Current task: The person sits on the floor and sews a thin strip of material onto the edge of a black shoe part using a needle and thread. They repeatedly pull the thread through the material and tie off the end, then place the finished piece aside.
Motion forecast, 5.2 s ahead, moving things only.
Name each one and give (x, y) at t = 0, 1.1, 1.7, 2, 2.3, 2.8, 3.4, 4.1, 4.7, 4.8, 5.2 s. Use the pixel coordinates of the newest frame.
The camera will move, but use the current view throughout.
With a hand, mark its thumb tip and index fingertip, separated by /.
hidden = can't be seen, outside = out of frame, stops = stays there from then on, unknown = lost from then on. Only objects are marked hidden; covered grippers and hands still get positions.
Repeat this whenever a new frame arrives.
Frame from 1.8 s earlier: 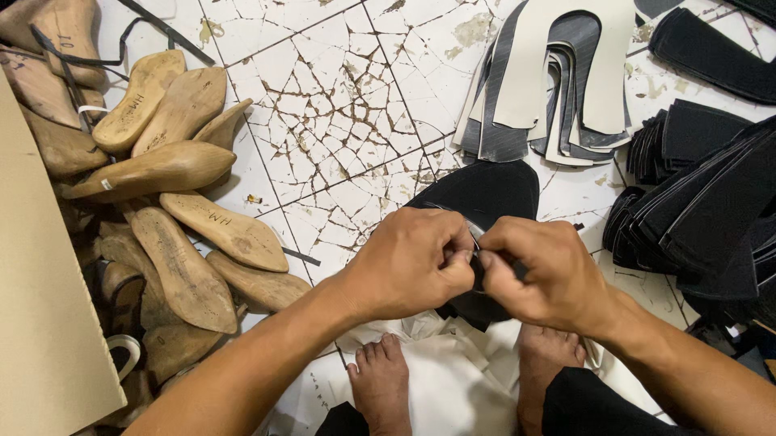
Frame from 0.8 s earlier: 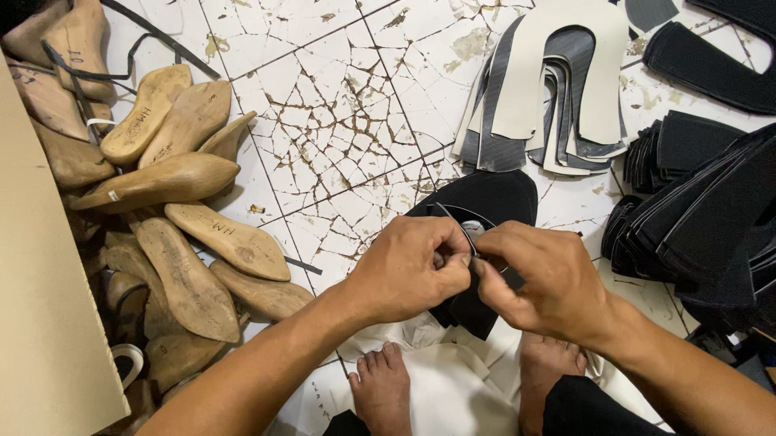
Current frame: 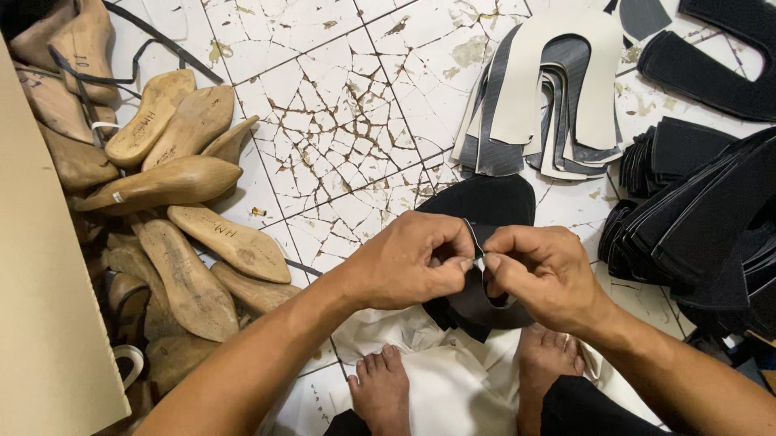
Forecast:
dark grey striped U-shaped shoe piece: (480, 281) (483, 274) (488, 274) (467, 265) (456, 267) (445, 262) (399, 182) (423, 230) (412, 215) (415, 214) (405, 239)
cream U-shaped shoe piece: (480, 263) (473, 248) (482, 238) (465, 244) (470, 235) (464, 237) (500, 189) (463, 275) (472, 280) (472, 284) (492, 221)
left hand: (461, 271)/(460, 267) (461, 250)/(457, 250) (459, 241)/(464, 242) (466, 240)/(452, 243) (455, 226)/(453, 231) (448, 220)/(449, 226) (346, 175)/(352, 182) (382, 207)/(390, 223) (464, 299)/(435, 281) (461, 295)/(422, 281) (402, 230)/(420, 225)
right hand: (488, 260)/(482, 268) (486, 251)/(472, 256) (500, 233)/(491, 247) (483, 246)/(479, 251) (485, 231)/(477, 241) (469, 226)/(492, 240) (545, 195)/(546, 216) (450, 241)/(440, 223) (460, 271)/(452, 242) (460, 269)/(456, 243) (503, 219)/(500, 201)

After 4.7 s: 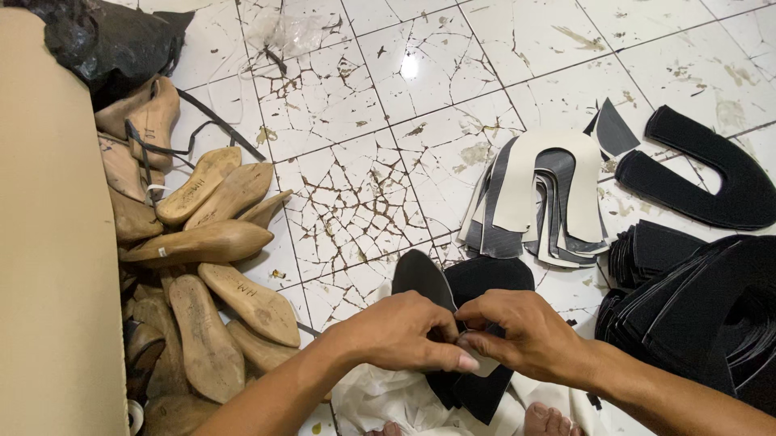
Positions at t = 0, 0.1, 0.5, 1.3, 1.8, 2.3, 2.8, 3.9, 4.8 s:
dark grey striped U-shaped shoe piece: (424, 288) (427, 287) (415, 310) (454, 314) (450, 311) (437, 328) (450, 317) (414, 274) (274, 258)
cream U-shaped shoe piece: (478, 355) (478, 359) (495, 299) (495, 331) (479, 338) (480, 303) (467, 326) (496, 268) (639, 221)
left hand: (471, 372)/(443, 353) (467, 369)/(429, 353) (415, 302)/(430, 298) (451, 335)/(436, 332) (459, 327)/(428, 322) (439, 320)/(422, 331) (458, 346)/(440, 321) (404, 261)/(419, 262) (233, 215)/(243, 214)
right hand: (466, 345)/(459, 316) (466, 343)/(463, 317) (505, 299)/(502, 281) (485, 320)/(485, 312) (474, 336)/(471, 317) (492, 299)/(492, 307) (460, 329)/(473, 315) (511, 245)/(505, 249) (681, 169)/(688, 170)

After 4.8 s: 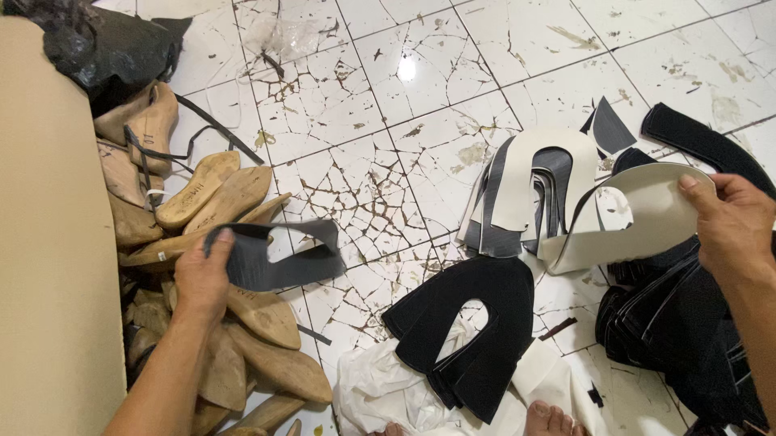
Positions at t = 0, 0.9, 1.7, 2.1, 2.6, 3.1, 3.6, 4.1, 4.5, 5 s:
dark grey striped U-shaped shoe piece: (273, 260) (469, 287) (472, 275) (460, 271) (451, 254) (505, 207) (542, 160) stops
cream U-shaped shoe piece: (637, 218) (456, 254) (445, 237) (446, 234) (430, 219) (464, 299) (555, 151) hidden hidden hidden
black U-shaped shoe piece: hidden hidden hidden hidden hidden hidden hidden (722, 300) (720, 295) (543, 330)
left hand: (231, 218)/(242, 217) (455, 299)/(449, 291) (452, 303)/(448, 297) (440, 293)/(431, 287) (415, 269)/(413, 223) (466, 245)/(466, 235) (511, 183)/(475, 164) (447, 354)/(443, 340) (452, 341)/(452, 327) (526, 380)/(533, 284)
right hand: (677, 165)/(684, 166) (476, 315)/(479, 269) (501, 260)/(492, 262) (493, 264)/(488, 265) (491, 282)/(476, 263) (566, 216)/(562, 208) (588, 127)/(607, 113) (636, 346)/(662, 332) (664, 328)/(671, 326) (545, 320)/(539, 332)

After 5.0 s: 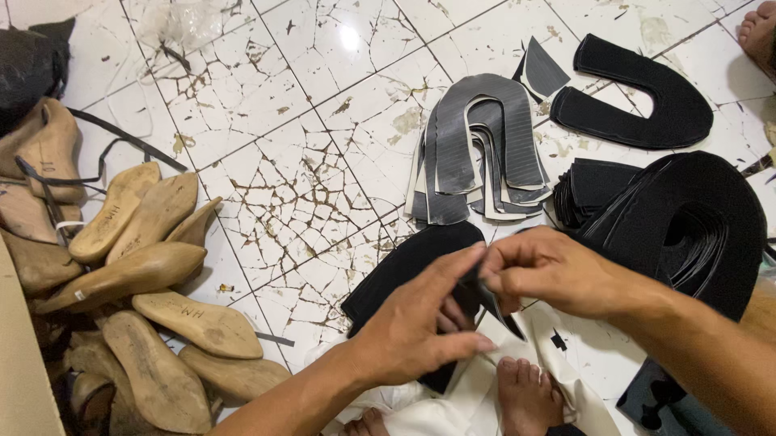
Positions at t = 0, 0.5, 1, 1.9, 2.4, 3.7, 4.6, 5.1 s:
black U-shaped shoe piece: (487, 297) (424, 338) (433, 342) (416, 336) (418, 338) (407, 335) stops
left hand: (479, 349)/(474, 250) (425, 293)/(418, 274) (417, 312)/(411, 261) (417, 314)/(410, 256) (420, 313)/(412, 258) (426, 315)/(416, 264) stops
right hand: (493, 284)/(491, 296) (459, 296)/(450, 299) (445, 317)/(435, 327) (446, 317)/(432, 323) (450, 316)/(436, 322) (452, 317)/(444, 325) (453, 313)/(445, 318) (457, 313)/(447, 319)

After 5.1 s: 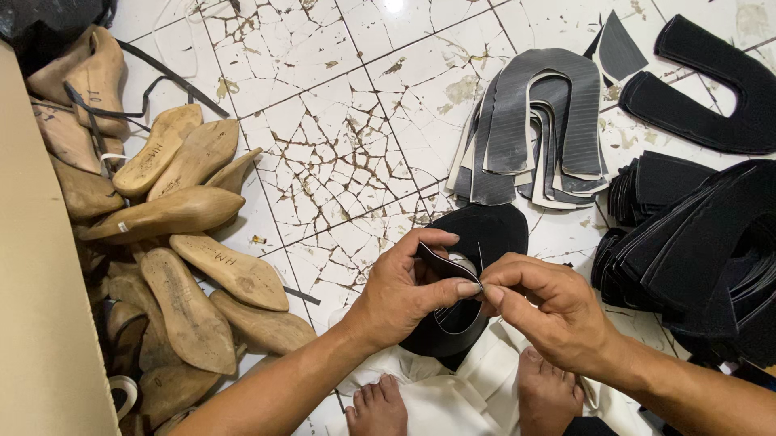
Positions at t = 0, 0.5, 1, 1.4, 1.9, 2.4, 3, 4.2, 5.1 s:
black U-shaped shoe piece: (449, 305) (449, 306) (448, 307) (447, 308) (451, 309) (464, 277) (467, 267) (465, 276) (460, 268)
left hand: (467, 289)/(455, 243) (468, 289)/(456, 243) (467, 289)/(457, 244) (467, 290)/(455, 243) (470, 285)/(455, 234) (468, 290)/(467, 282) (467, 297)/(460, 294) (461, 303)/(456, 302) (456, 293)/(455, 295)
right hand: (495, 295)/(483, 300) (492, 294)/(483, 299) (494, 296)/(485, 300) (492, 297)/(485, 300) (492, 291)/(492, 293) (489, 288)/(489, 287) (481, 294)/(482, 290) (478, 307)/(479, 301) (477, 296)/(475, 295)

